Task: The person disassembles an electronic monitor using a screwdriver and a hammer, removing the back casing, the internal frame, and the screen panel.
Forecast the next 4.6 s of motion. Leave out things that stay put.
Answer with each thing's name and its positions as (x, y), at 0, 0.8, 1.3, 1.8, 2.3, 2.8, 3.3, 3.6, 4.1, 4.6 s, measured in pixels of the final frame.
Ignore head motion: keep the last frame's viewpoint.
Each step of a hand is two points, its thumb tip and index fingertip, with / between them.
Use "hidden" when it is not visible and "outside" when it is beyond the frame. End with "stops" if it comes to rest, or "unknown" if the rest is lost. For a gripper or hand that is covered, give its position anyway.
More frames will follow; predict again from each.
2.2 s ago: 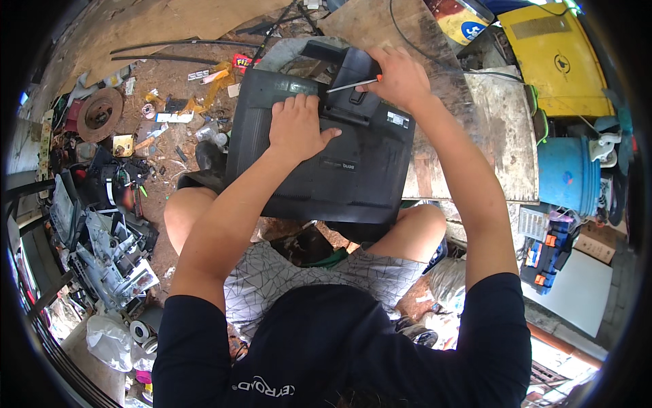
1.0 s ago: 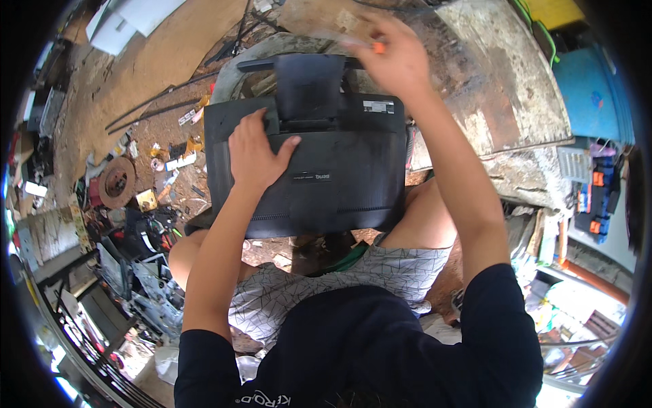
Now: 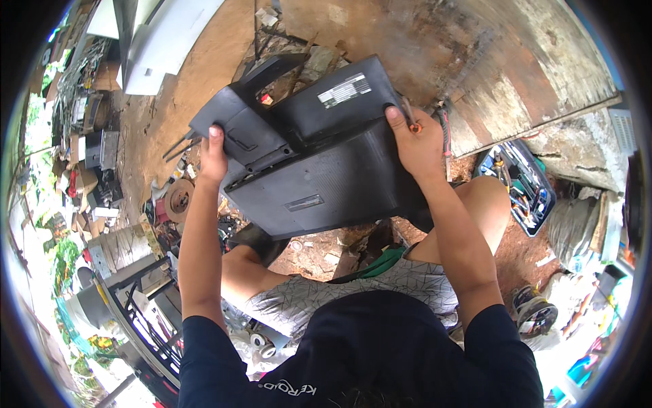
black BenQ monitor: (321, 163) (137, 205) (267, 182) (193, 159) (72, 76) (200, 193) (279, 153) (305, 159) (296, 161) (299, 167)
black monitor stand: (242, 117) (167, 156) (231, 156) (184, 122) (146, 83) (198, 217) (241, 218) (247, 205) (249, 209) (249, 215)
orange-handled screwdriver: (413, 121) hidden (337, 263) (299, 79) hidden (167, 35) (187, 93) (221, 98) (305, 103) (278, 130)
left hand: (211, 127)/(221, 114) (159, 200)/(168, 141) (211, 163)/(232, 150) (215, 182)/(170, 138) (155, 132)/(100, 86) (202, 267)/(190, 186) (229, 236)/(240, 201) (231, 216)/(244, 195) (263, 227)/(227, 181) (265, 230)/(235, 185)

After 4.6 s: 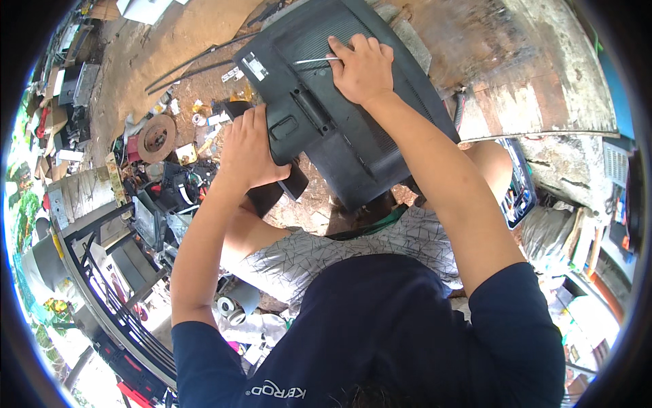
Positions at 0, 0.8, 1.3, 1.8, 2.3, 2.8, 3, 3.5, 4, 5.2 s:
black monitor stand: (273, 141) (273, 140) (266, 139) (266, 139) (268, 142) (268, 142) (255, 139) (168, 166) (213, 188) (105, 178)
orange-handled screwdriver: (326, 59) (327, 60) (326, 59) (327, 59) (329, 59) (328, 58) (327, 58) (329, 54) (447, 124) (445, 139)
left hand: (283, 164)/(261, 105) (274, 167)/(255, 106) (273, 164)/(257, 102) (273, 165)/(256, 105) (270, 168)/(253, 110) (270, 172)/(250, 113) (255, 169)/(246, 105) (124, 230)/(148, 165) (145, 260)/(141, 201) (119, 250)/(130, 237)
right hand: (333, 58)/(330, 42) (332, 56)/(330, 41) (331, 58)/(330, 41) (331, 58)/(331, 41) (333, 56)/(330, 41) (333, 56)/(331, 40) (334, 56)/(331, 40) (335, 50)/(340, 26) (432, 124)/(427, 109) (427, 149)/(426, 141)

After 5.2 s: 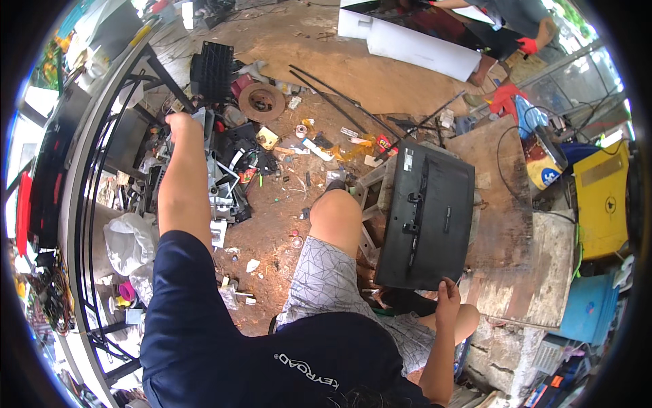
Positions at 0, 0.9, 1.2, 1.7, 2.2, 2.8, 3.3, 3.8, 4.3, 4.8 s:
orange-handled screwdriver: (455, 284) (460, 281) (451, 271) (450, 270) (427, 228) (418, 223) (412, 220) stops
left hand: (172, 118)/(185, 124) (296, 134)/(300, 110) (398, 382)/(433, 394) (388, 402)/outside (385, 222)/(373, 211) (395, 235)/(380, 228) (399, 235)/(386, 228) (400, 235)/(388, 228) (396, 225)/(398, 211) (398, 217)/(403, 214)
right hand: (444, 283)/(443, 279) (460, 290)/(462, 281) (449, 281)/(452, 271) (450, 282)/(453, 267) (433, 231)/(432, 225) (423, 225)/(424, 222) (420, 223)/(423, 230) (423, 224)/(423, 225) (414, 228)/(408, 211) (413, 222)/(411, 208)

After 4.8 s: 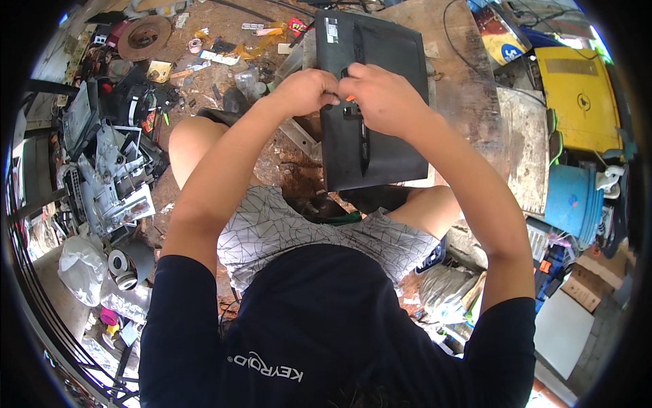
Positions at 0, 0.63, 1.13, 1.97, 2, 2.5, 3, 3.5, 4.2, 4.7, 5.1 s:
orange-handled screwdriver: (348, 98) (351, 95) (360, 94) (385, 106) (385, 106) (379, 101) (363, 96) (384, 100) (381, 102) stops
left hand: (333, 103)/(339, 98) (337, 106)/(340, 96) (336, 103)/(337, 93) (338, 122)/(340, 95) (337, 122)/(340, 95) (341, 122)/(344, 93) (350, 117)/(355, 95) (366, 106)/(369, 101) (370, 109)/(369, 104) (372, 107)/(368, 99) (371, 111)/(364, 91)
right hand: (355, 105)/(348, 87) (357, 95)/(356, 79) (357, 99)/(364, 92) (394, 111)/(393, 104) (394, 112)/(393, 105) (391, 103)/(393, 112) (388, 113)/(382, 106) (388, 104)/(397, 97) (392, 109)/(393, 100) (391, 110)/(392, 92) (388, 105)/(386, 86)

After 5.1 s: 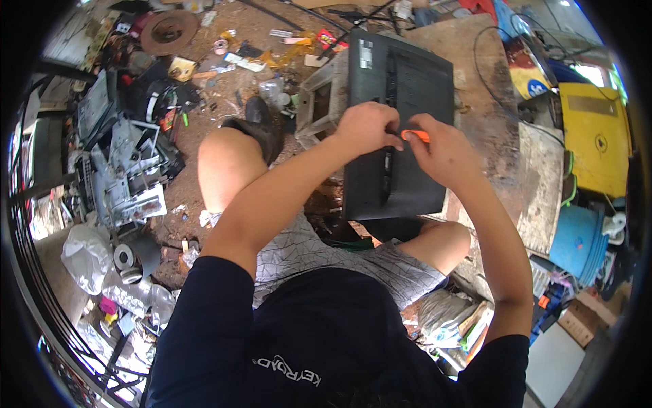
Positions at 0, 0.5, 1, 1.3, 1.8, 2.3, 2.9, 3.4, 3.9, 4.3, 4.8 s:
orange-handled screwdriver: (406, 135) (411, 132) (410, 135) (424, 126) (415, 120) (410, 121) (404, 119) (402, 115) (393, 114) stops
left hand: (397, 144)/(392, 123) (369, 127)/(371, 113) (370, 127)/(373, 111) (370, 129)/(372, 113) (361, 124)/(361, 102) (362, 124)/(358, 99) (362, 128)/(342, 87) (389, 116)/(392, 109) (379, 113)/(387, 112) (383, 117)/(387, 114) (388, 118)/(388, 114)
right hand: (416, 143)/(416, 124) (419, 140)/(416, 116) (418, 141)/(416, 132) (436, 133)/(432, 123) (425, 124)/(422, 118) (416, 124)/(412, 113) (419, 123)/(420, 126) (402, 114)/(400, 98) (403, 119)/(408, 110) (405, 128)/(410, 116) (401, 130)/(412, 120)

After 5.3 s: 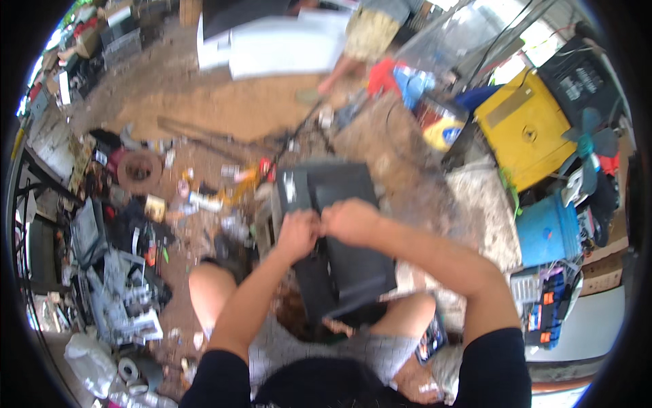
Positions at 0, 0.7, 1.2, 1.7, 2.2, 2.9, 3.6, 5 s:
black BenQ monitor: (336, 237) (336, 237) (336, 237) (335, 235) (332, 233) (333, 234) (331, 240) (347, 246)
orange-handled screwdriver: (319, 223) (318, 216) (325, 213) (398, 233) (409, 251) (410, 284) (384, 300) (423, 278)
left hand: (317, 233)/(320, 230) (315, 229)/(312, 221) (322, 229)/(318, 212) (302, 234)/(300, 217) (304, 237)/(302, 219) (307, 230)/(305, 214) (330, 172)/(313, 152) (195, 212)/(234, 217)
right hand: (327, 232)/(329, 226) (321, 230)/(326, 216) (336, 229)/(332, 222) (409, 238)/(401, 232) (405, 262)/(404, 251) (401, 278)/(396, 280) (389, 284)/(380, 285) (453, 263)/(445, 260)

